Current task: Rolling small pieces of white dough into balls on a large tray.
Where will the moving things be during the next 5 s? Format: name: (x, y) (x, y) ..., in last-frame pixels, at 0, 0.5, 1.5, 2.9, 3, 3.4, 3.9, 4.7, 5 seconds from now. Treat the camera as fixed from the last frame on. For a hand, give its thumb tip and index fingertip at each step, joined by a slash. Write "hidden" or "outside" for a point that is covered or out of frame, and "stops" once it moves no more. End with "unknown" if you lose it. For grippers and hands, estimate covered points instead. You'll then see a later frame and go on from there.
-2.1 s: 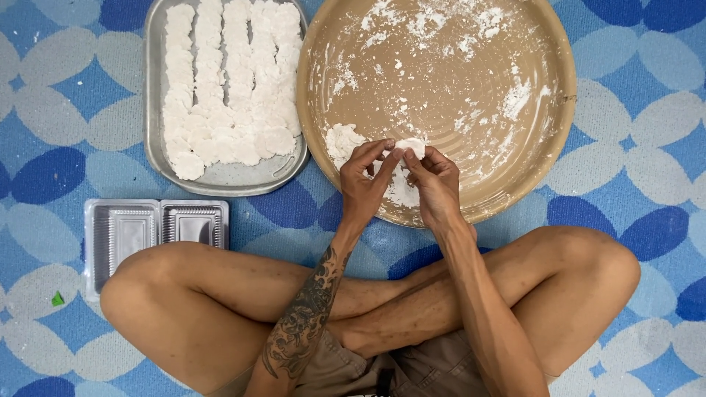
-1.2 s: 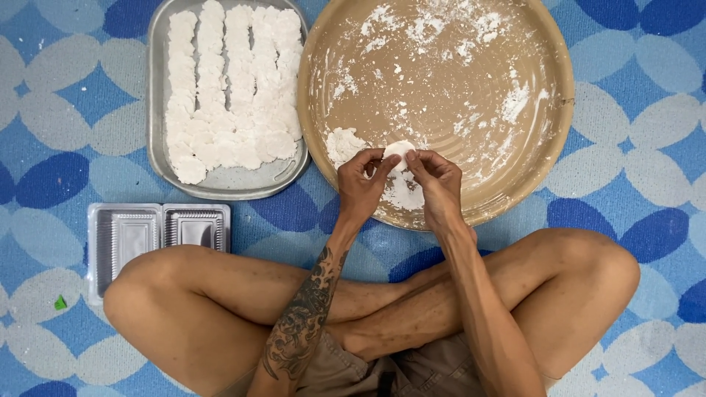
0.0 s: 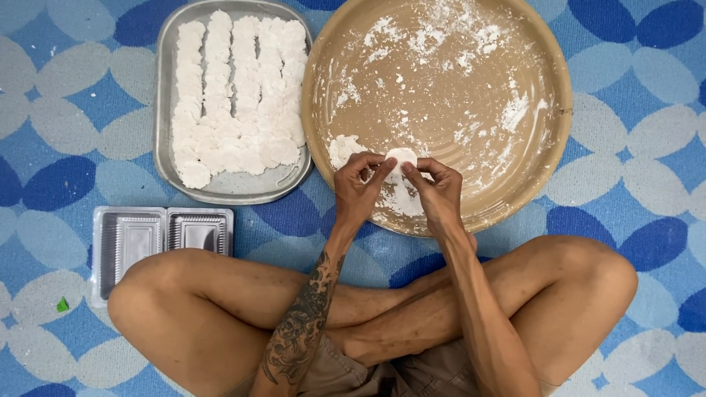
flat white dough disc: (400, 159) (401, 156) (399, 159) (386, 153) (389, 156) (396, 160) (394, 163) (247, 146) (187, 170)
left hand: (395, 162)/(389, 164) (399, 166)/(395, 165) (393, 163)/(387, 161) (379, 151)/(379, 166) (385, 153)/(383, 167) (399, 168)/(389, 171) (399, 168)/(389, 168) (286, 135)/(282, 128) (220, 163)/(215, 158)
right hand: (401, 164)/(404, 169) (399, 165)/(403, 167) (397, 168)/(403, 173) (386, 175)/(404, 144) (399, 166)/(406, 152) (399, 170)/(406, 170) (407, 166)/(411, 166) (296, 138)/(305, 132) (234, 162)/(240, 153)

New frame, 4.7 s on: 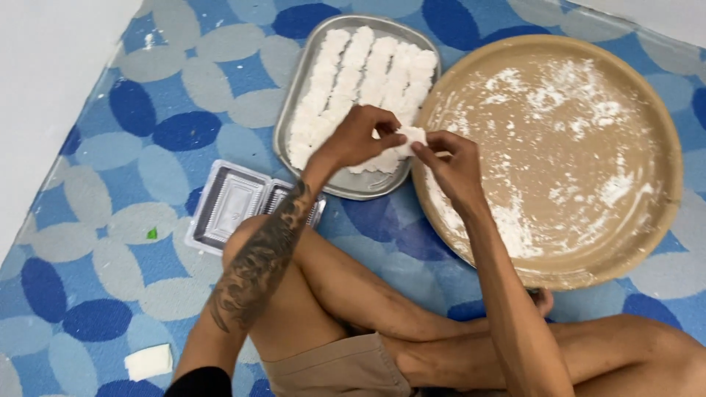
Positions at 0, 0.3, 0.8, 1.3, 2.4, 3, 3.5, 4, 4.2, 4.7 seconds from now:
flat white dough disc: (410, 138) (320, 148) (308, 163) (316, 161) stops
rough lump of white dough: (440, 171) (440, 171) (440, 171) hidden (443, 162) (456, 166) (454, 166) (458, 162) (454, 157) (448, 154)
small white dough piece: hidden hidden hidden hidden hidden hidden (473, 171) (495, 168) (482, 177) (480, 184)
left hand: (400, 142)/(397, 135) (323, 152)/(318, 147) (309, 163)/(303, 162) (327, 148)/(323, 149) (438, 175)/(442, 152) (454, 172)/(453, 162) (456, 170)/(453, 164) (453, 167)/(454, 156) (452, 164)/(454, 143) (448, 165)/(451, 143)
right hand: (410, 147)/(418, 144) (335, 155)/(342, 148) (326, 169)/(332, 163) (397, 151)/(402, 144) (451, 171)/(456, 155) (457, 173)/(459, 163) (465, 175)/(469, 167) (490, 171)/(501, 164) (480, 180)/(481, 175) (484, 190)/(479, 185)

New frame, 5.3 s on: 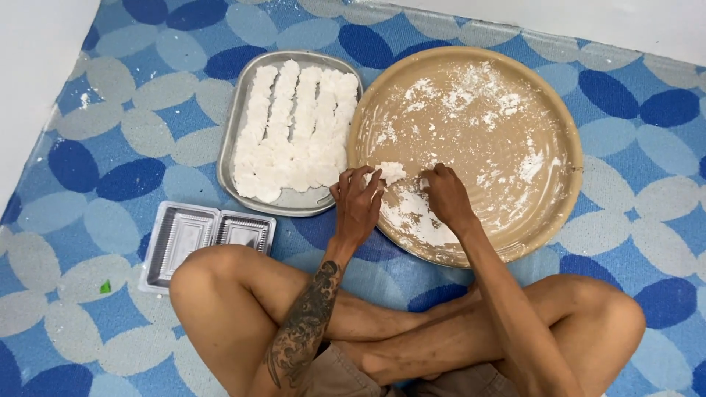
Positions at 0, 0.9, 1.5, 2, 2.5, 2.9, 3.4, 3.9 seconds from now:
right hand: (428, 190)/(424, 177) (424, 198)/(425, 194) (433, 188)/(439, 178) (433, 193)/(433, 185) (428, 185)/(425, 181) (432, 188)/(438, 178) (428, 194)/(425, 190) (423, 178)/(422, 176)

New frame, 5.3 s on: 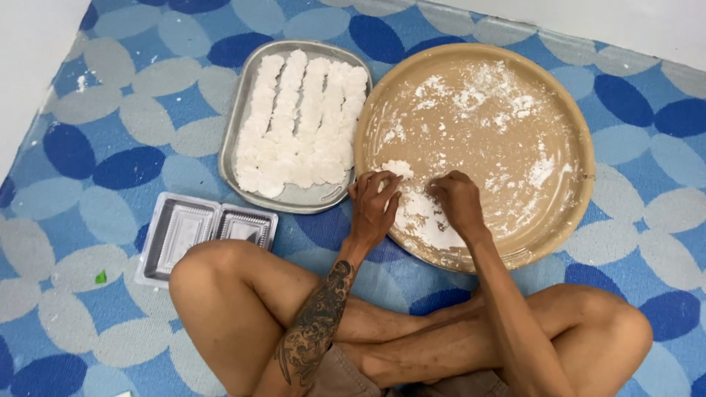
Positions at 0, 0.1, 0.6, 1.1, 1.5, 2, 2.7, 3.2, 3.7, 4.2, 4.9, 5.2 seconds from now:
small white dough piece: (432, 184) (438, 186) (436, 187) (421, 182) (448, 188) (437, 190) (445, 185) (439, 192) (437, 185) (443, 189) (433, 183) (453, 192)
right hand: (430, 193)/(431, 186) (433, 192)/(438, 183) (439, 192)/(433, 183) (428, 185)/(425, 186) (444, 195)/(451, 185) (432, 199)/(433, 193) (442, 189)/(444, 178) (438, 197)/(439, 191) (434, 193)/(432, 186) (441, 196)/(444, 185) (439, 186)/(435, 186) (447, 199)/(453, 188)

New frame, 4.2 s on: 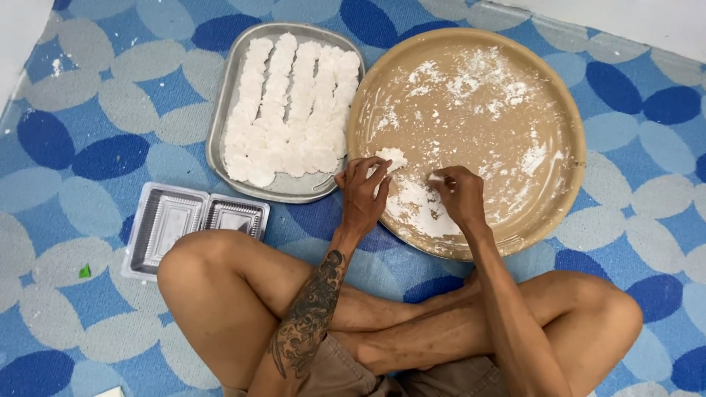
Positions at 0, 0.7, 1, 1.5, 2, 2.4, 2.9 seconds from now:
right hand: (433, 184)/(437, 174) (430, 174)/(427, 174) (439, 187)/(445, 176) (431, 191)/(432, 189) (441, 181)/(445, 175) (441, 174)/(445, 169) (438, 189)/(440, 186)

